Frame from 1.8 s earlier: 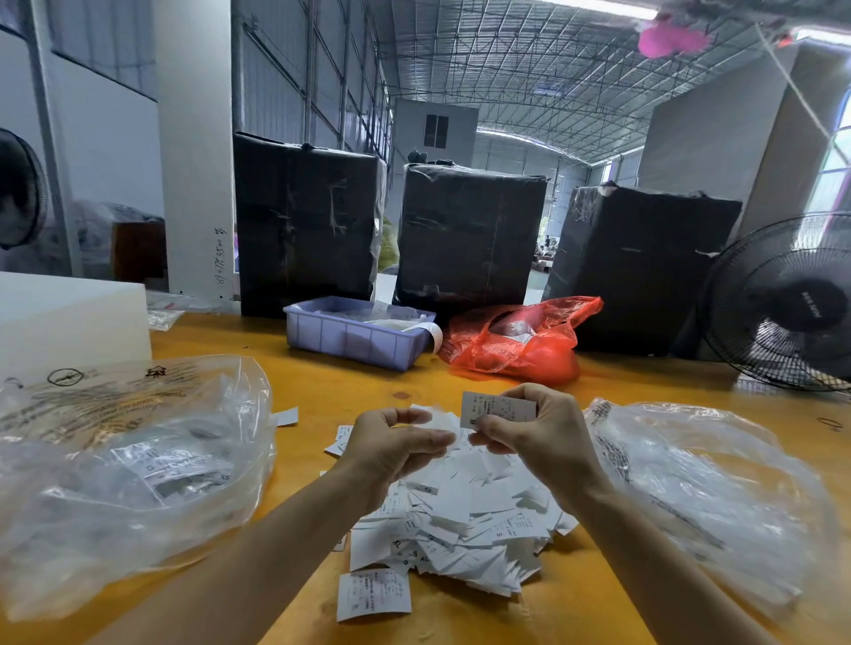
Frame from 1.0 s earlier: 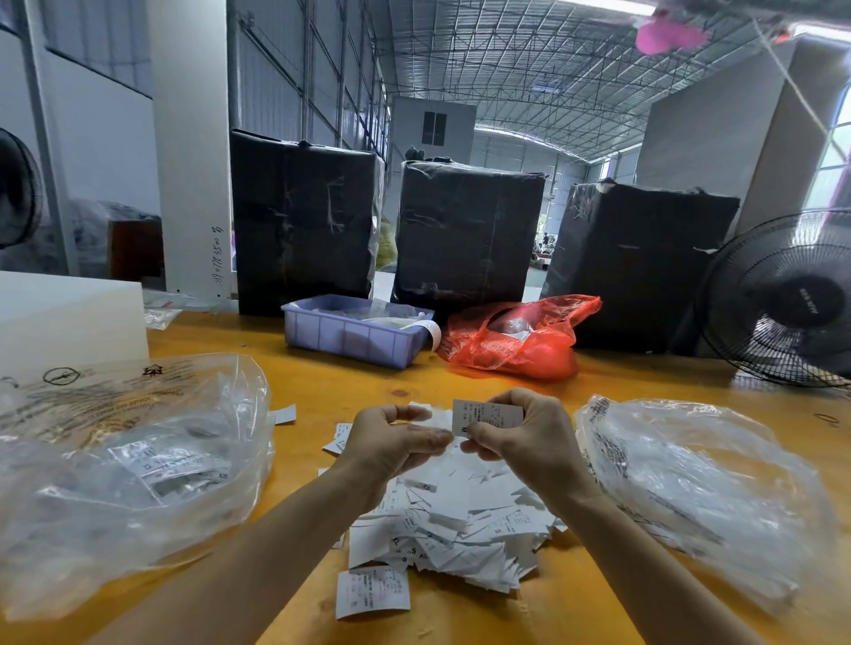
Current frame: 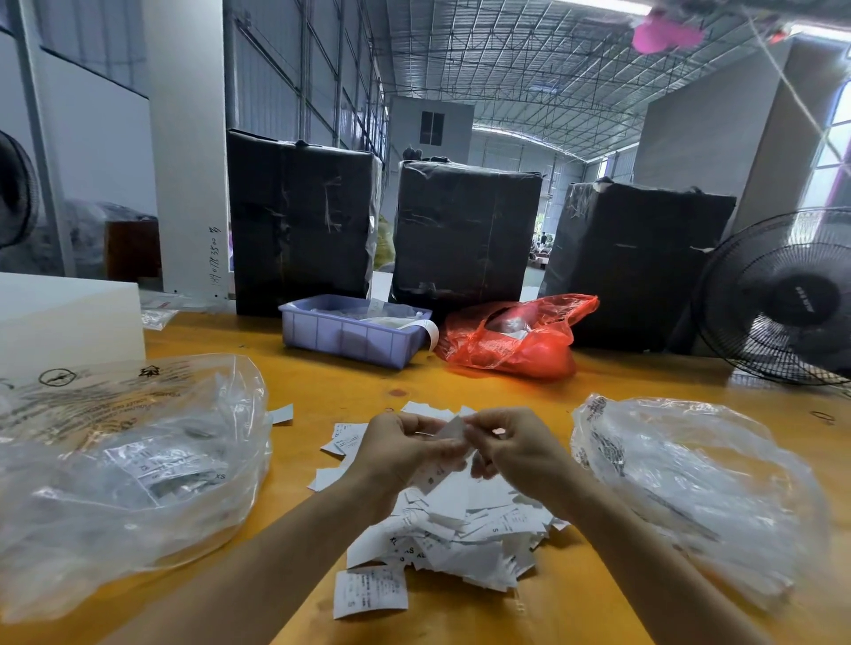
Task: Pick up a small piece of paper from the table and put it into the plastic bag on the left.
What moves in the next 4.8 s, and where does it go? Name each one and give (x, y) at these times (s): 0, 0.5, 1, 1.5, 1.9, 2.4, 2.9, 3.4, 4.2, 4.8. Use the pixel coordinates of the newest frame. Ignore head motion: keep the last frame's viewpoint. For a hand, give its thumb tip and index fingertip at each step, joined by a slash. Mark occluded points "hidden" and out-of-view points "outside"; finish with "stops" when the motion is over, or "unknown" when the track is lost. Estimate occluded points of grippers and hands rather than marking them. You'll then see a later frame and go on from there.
small white printed paper label: (443, 452) (425, 448) (462, 457) (452, 461) (457, 443) hidden hidden hidden hidden hidden
left hand: (469, 450)/(454, 434) (444, 410)/(434, 406) (447, 415)/(446, 425) (450, 419)/(446, 429) (448, 440)/(447, 441) unknown
right hand: (465, 428)/(455, 444) (431, 444)/(439, 414) (476, 412)/(467, 406) (469, 427)/(472, 425) (490, 409)/(488, 415) unknown

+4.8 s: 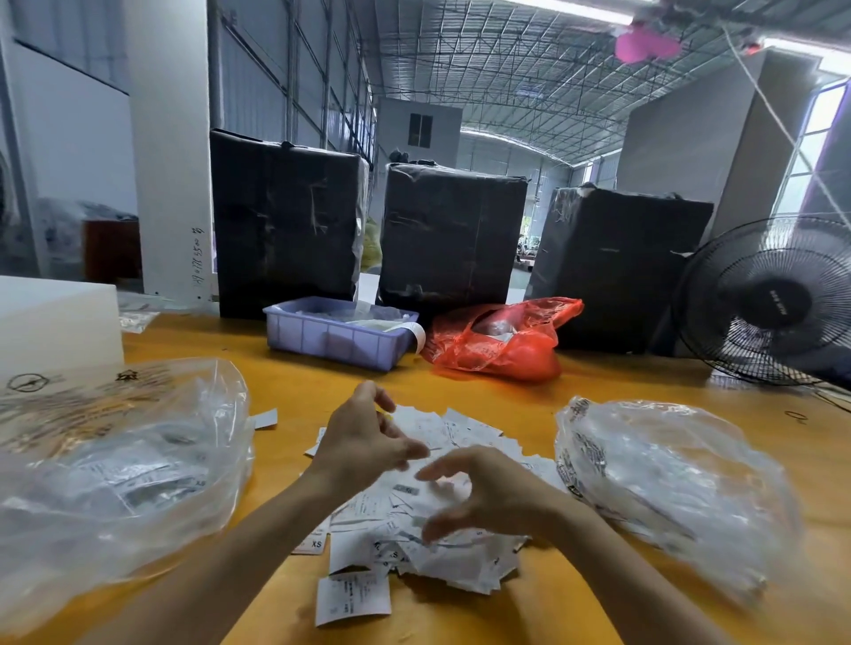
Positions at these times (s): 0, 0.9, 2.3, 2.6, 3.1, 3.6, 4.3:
small white printed paper label: hidden (471, 397) (462, 407) (462, 405) (459, 407) (455, 432) (416, 445)
small clear plastic sleeve: hidden hidden hidden hidden hidden (431, 445) (412, 450)
left hand: (429, 454)/(396, 412) (442, 463)/(419, 415) (451, 453)/(425, 407) (452, 457)/(429, 412) (452, 454)/(430, 411) (443, 445)/(426, 410) (423, 409)/(423, 410)
right hand: (418, 532)/(414, 478) (476, 407)/(475, 385) (460, 415)/(465, 399) (459, 412)/(465, 395) (456, 415)/(462, 397) (452, 448)/(453, 430) (427, 442)/(428, 410)

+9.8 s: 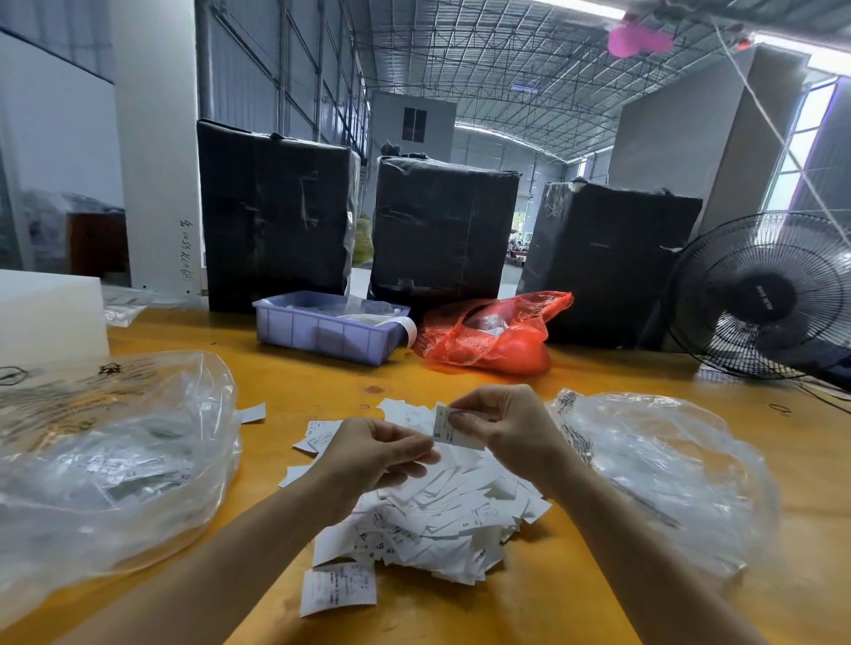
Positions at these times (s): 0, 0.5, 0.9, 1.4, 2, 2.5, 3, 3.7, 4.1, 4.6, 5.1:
small white printed paper label: (456, 427) (453, 431) (453, 430) (457, 418) (455, 422) (453, 425) (447, 453) (447, 456) (430, 439) (433, 437) (428, 460)
left hand: (432, 440)/(433, 446) (433, 440)/(435, 448) (430, 440)/(435, 448) (429, 440)/(434, 447) (429, 439)/(434, 447) (430, 440)/(435, 447) (432, 441)/(432, 445) (445, 456)/(440, 451) (431, 433)/(420, 427) (424, 408)/(430, 433) (434, 417)/(440, 444)
right hand: (451, 414)/(445, 409) (446, 419)/(440, 412) (446, 417)/(442, 410) (452, 406)/(449, 398) (451, 409)/(447, 402) (447, 414)/(443, 406) (435, 444)/(431, 437) (423, 456)/(438, 391) (438, 444)/(437, 435) (441, 438)/(448, 422) (434, 468)/(437, 462)

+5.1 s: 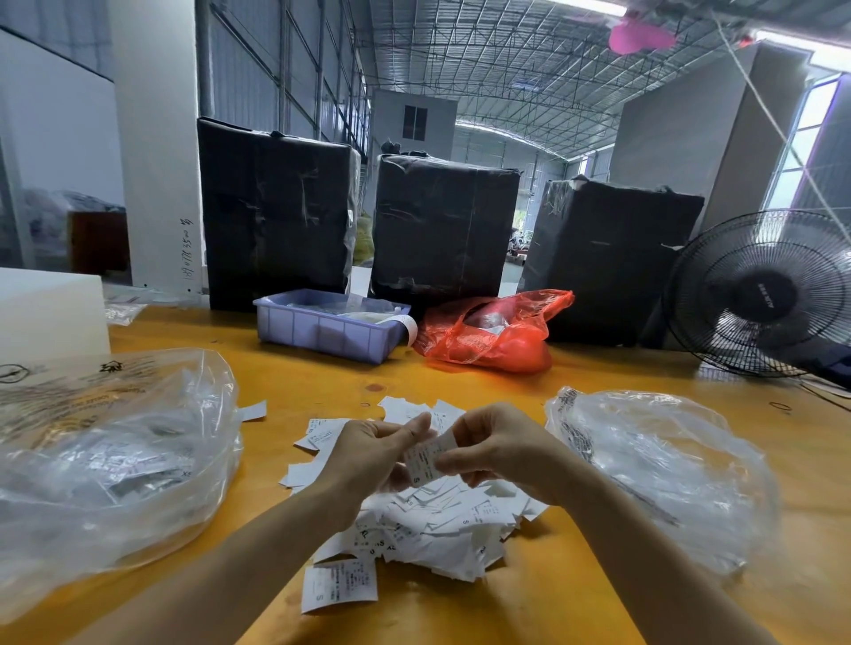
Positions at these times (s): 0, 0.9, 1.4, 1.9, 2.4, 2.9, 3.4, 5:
small white printed paper label: (428, 457) (465, 416) (454, 422) (449, 438) (439, 443) (417, 419) (426, 438) (353, 384)
left hand: (434, 415)/(440, 442) (437, 419)/(436, 429) (425, 451)/(420, 421) (424, 455)/(426, 422) (430, 426)/(431, 434) (408, 401)/(408, 403) (420, 395)/(424, 409) (357, 381)/(351, 385)
right hand: (434, 466)/(437, 460) (447, 444)/(448, 432) (447, 423)/(441, 444) (443, 444)/(438, 453) (435, 451)/(437, 458) (421, 439)/(422, 384) (435, 416)/(430, 402) (506, 393)/(510, 403)

